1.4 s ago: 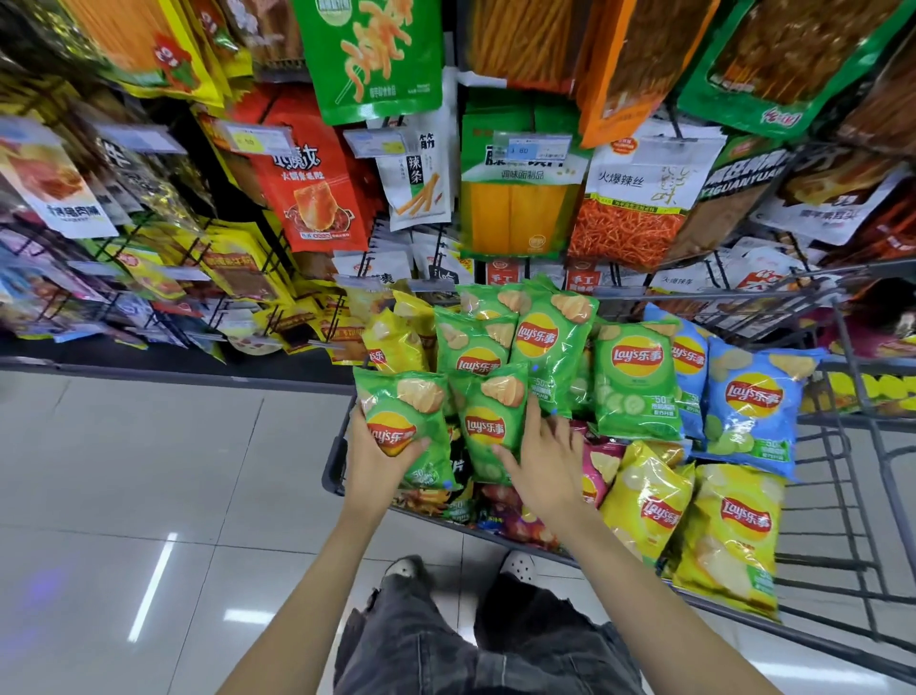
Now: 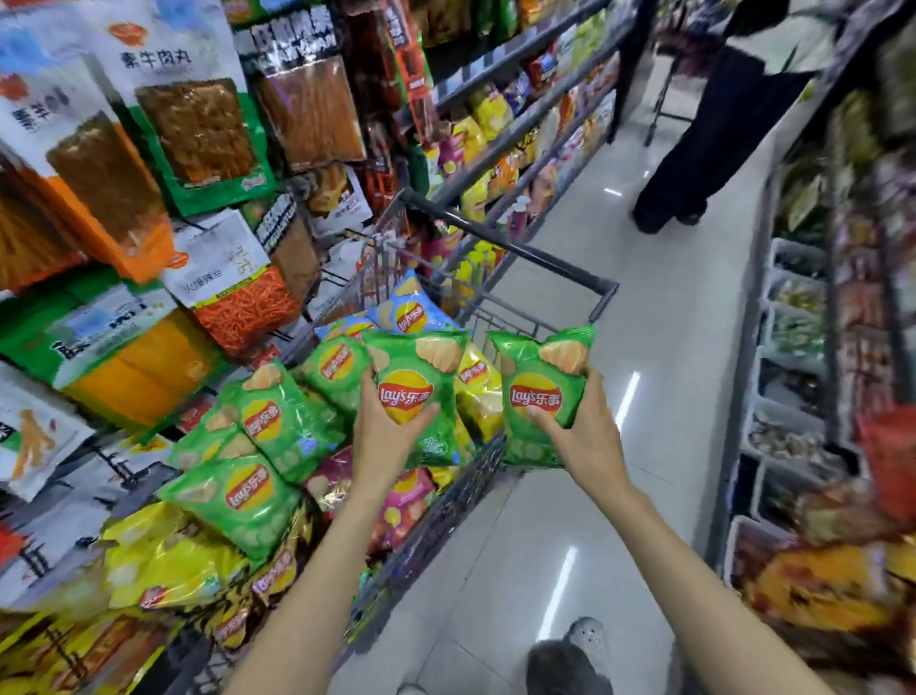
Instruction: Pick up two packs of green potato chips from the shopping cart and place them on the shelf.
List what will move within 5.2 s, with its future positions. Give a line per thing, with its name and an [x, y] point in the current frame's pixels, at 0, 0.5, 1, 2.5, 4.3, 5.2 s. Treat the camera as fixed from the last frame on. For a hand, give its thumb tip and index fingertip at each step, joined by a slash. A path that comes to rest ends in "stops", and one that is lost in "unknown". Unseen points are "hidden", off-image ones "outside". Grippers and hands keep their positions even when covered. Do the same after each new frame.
green Lay's chip bag: [414, 394] [645, 301] [694, 186] outside outside outside
green Lay's chip bag: [540, 396] [784, 325] [811, 201] outside outside outside
left hand: [440, 403]/[377, 359] [675, 311]/[628, 261] [719, 190]/[679, 149] outside outside outside
right hand: [528, 406]/[569, 367] [777, 331]/[824, 308] [802, 203]/[848, 178] outside outside outside

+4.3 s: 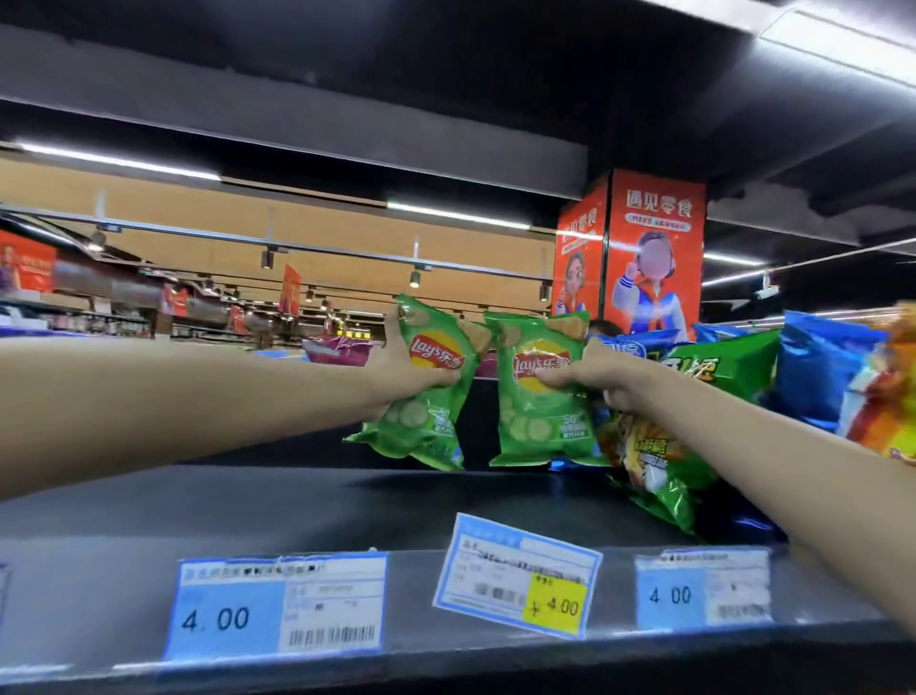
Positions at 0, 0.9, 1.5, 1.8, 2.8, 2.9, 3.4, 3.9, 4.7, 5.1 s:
green Lay's chip bag: [426, 384] [462, 400] [470, 403] [488, 421] hidden hidden hidden hidden hidden hidden
green Lay's chip bag: [542, 390] [550, 406] [563, 409] [590, 443] hidden hidden hidden hidden hidden hidden
left hand: [467, 368]/[394, 307] [502, 398]/[421, 325] [468, 397]/[424, 336] [422, 393]/[400, 344] unknown
right hand: [516, 369]/[572, 347] [538, 408]/[577, 364] [558, 372]/[592, 326] [479, 356]/[502, 329] unknown

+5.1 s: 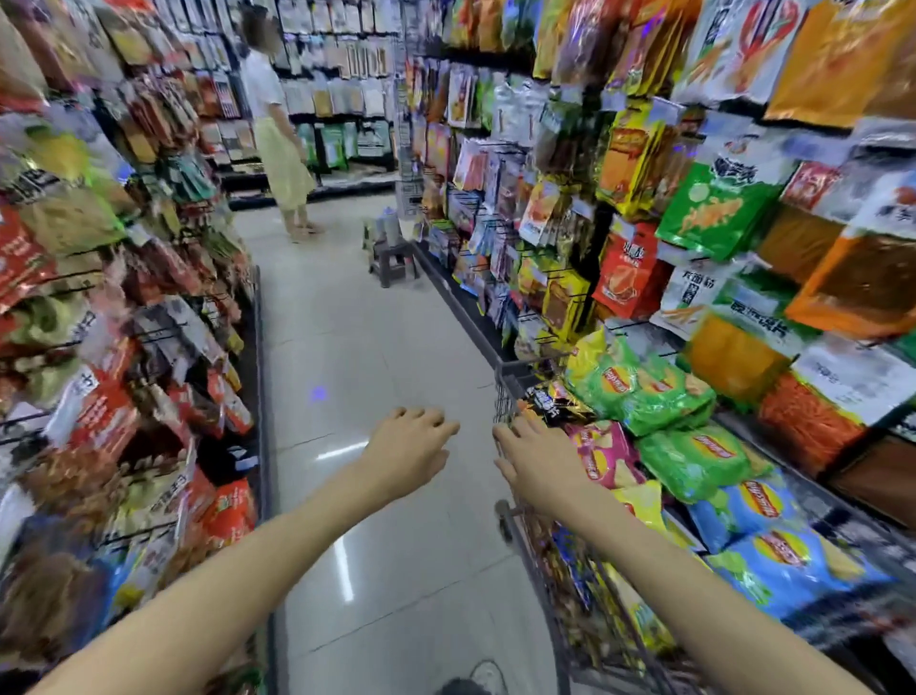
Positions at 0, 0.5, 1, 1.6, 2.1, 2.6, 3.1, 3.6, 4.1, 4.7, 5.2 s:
green Lay's chip bag: [610, 381] [610, 381] [610, 381] [610, 381] [614, 379] [635, 354] [642, 392] [691, 644] outside hidden hidden
green Lay's chip bag: [666, 396] [666, 396] [666, 396] [666, 396] [661, 397] [671, 396] [600, 454] outside outside hidden hidden
left hand: [447, 446]/[452, 423] [525, 344]/[530, 334] [600, 334]/[615, 329] [603, 365]/[607, 351] [614, 385]/[612, 364] [635, 354]/[638, 342] [634, 391]/[670, 381] [655, 626]/[733, 642] outside unknown
right hand: [501, 470]/[505, 446] [564, 352]/[572, 335] [649, 356]/[670, 340] [657, 391]/[704, 419] [648, 392]/[698, 415] [652, 385]/[714, 420] [585, 438]/[620, 487] [508, 684]/outside unknown

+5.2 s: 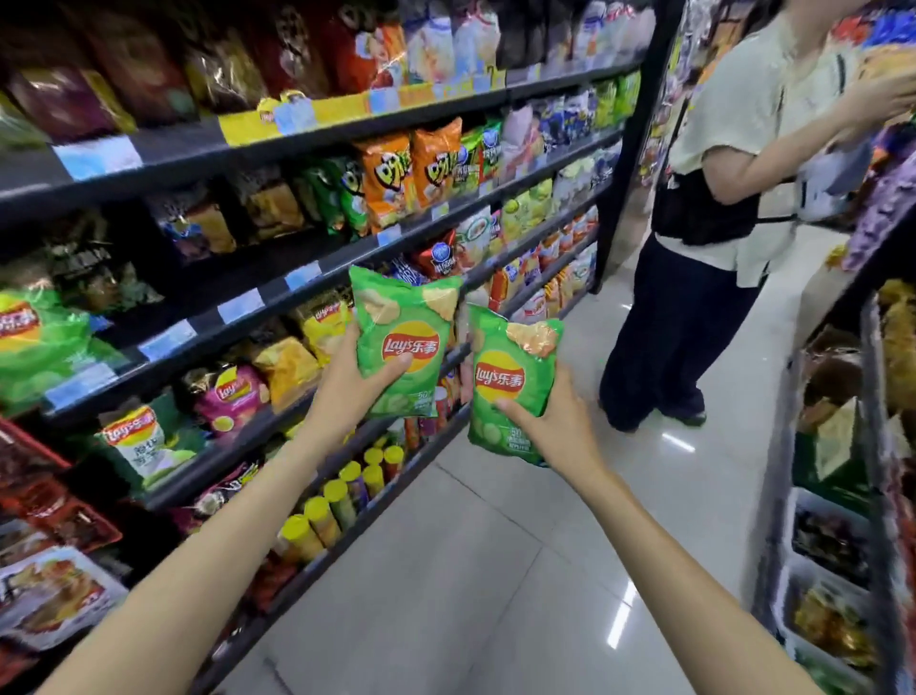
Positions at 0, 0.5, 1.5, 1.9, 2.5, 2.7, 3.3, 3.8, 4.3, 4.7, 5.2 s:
green Lay's chip bag: [402, 342] [381, 122] outside outside outside outside outside outside hidden hidden hidden
green Lay's chip bag: [510, 384] [467, 178] outside outside outside outside outside hidden hidden hidden hidden
left hand: [413, 353]/[383, 317] [388, 129]/[360, 92] outside outside outside outside outside outside unknown
right hand: [496, 397]/[536, 358] [455, 175]/[489, 143] outside outside outside outside outside outside unknown

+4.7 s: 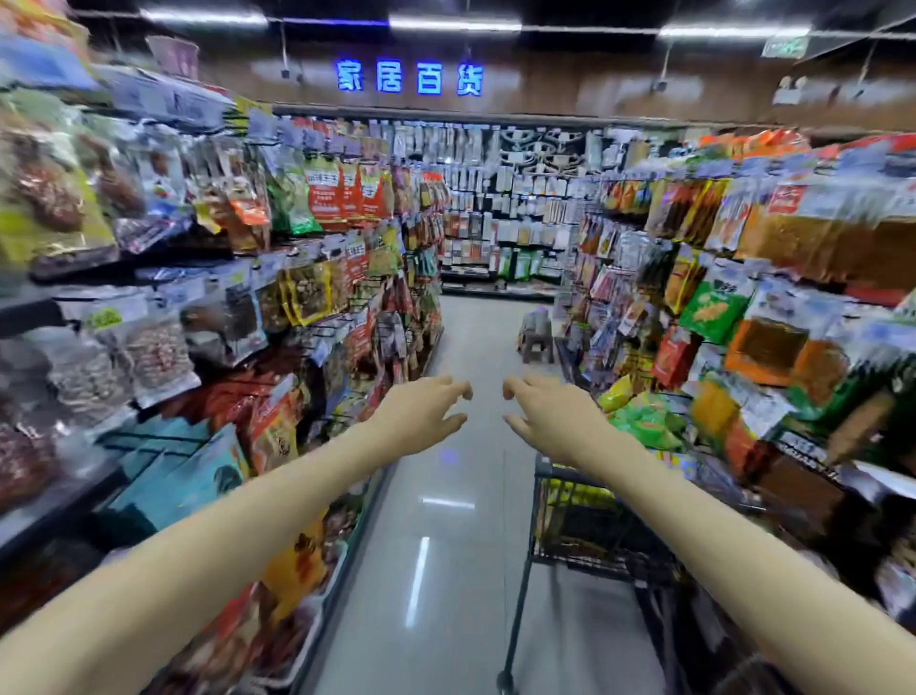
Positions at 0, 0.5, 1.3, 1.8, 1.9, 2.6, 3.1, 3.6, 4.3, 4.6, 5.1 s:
green Lay's chip bag: hidden hidden [626, 420] [626, 420] [626, 420] [626, 420] [626, 420] [638, 441] [641, 399] [626, 387] [561, 437]
green Lay's chip bag: hidden hidden [634, 431] [634, 431] [634, 431] [634, 431] [631, 434] [632, 433] [600, 402] [571, 394] [473, 449]
left hand: [464, 416]/[466, 397] [391, 432]/[394, 418] [459, 366]/[462, 362] [548, 368]/[556, 368] [569, 373]/[578, 373] [617, 409]/[631, 414] [625, 418]/[637, 426] [632, 441]/[649, 448] [628, 407]/[651, 401] [614, 399]/[641, 392] [543, 444]/[588, 443]
right hand: [498, 414]/[505, 395] [435, 429]/[438, 419] [494, 378]/[499, 376] [578, 392]/[590, 392] [597, 395]/[609, 395] [634, 433]/[656, 453] [632, 426]/[651, 451] [624, 427]/[638, 447] [594, 400]/[608, 415] [561, 390]/[577, 414] [477, 445]/[463, 468]

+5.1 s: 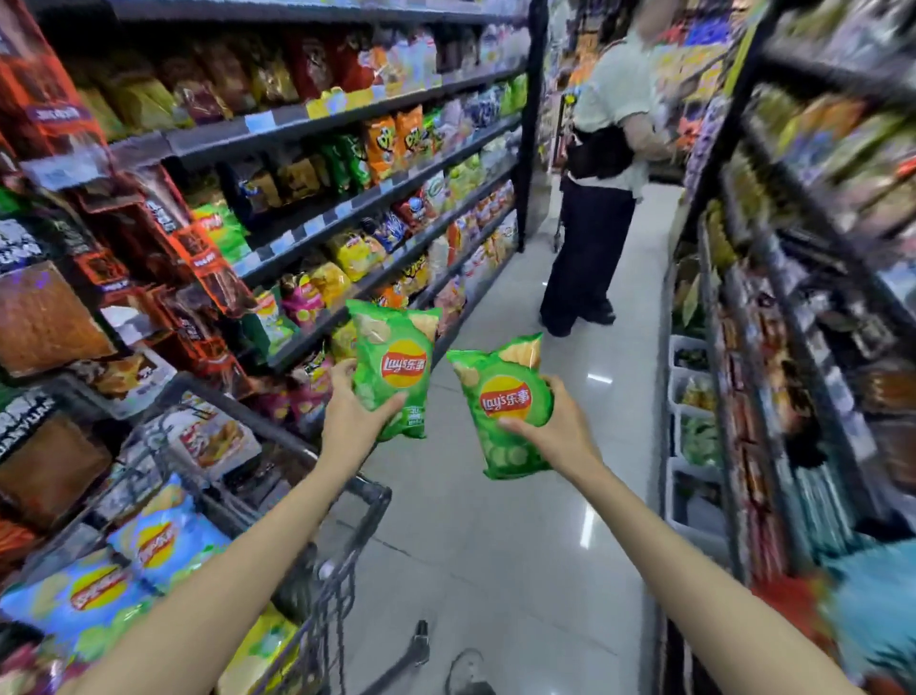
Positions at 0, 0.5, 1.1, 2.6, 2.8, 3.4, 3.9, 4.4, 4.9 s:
green Lay's chip bag: [394, 368] [509, 260] [495, 179] outside outside outside outside outside outside
green Lay's chip bag: [505, 408] [580, 288] [549, 197] outside outside outside outside outside outside
left hand: [406, 400]/[362, 367] [517, 277]/[488, 250] [501, 191]/[476, 176] outside outside outside outside outside outside
right hand: [496, 421]/[528, 381] [574, 292]/[598, 271] [546, 193]/[560, 183] outside outside outside outside outside outside

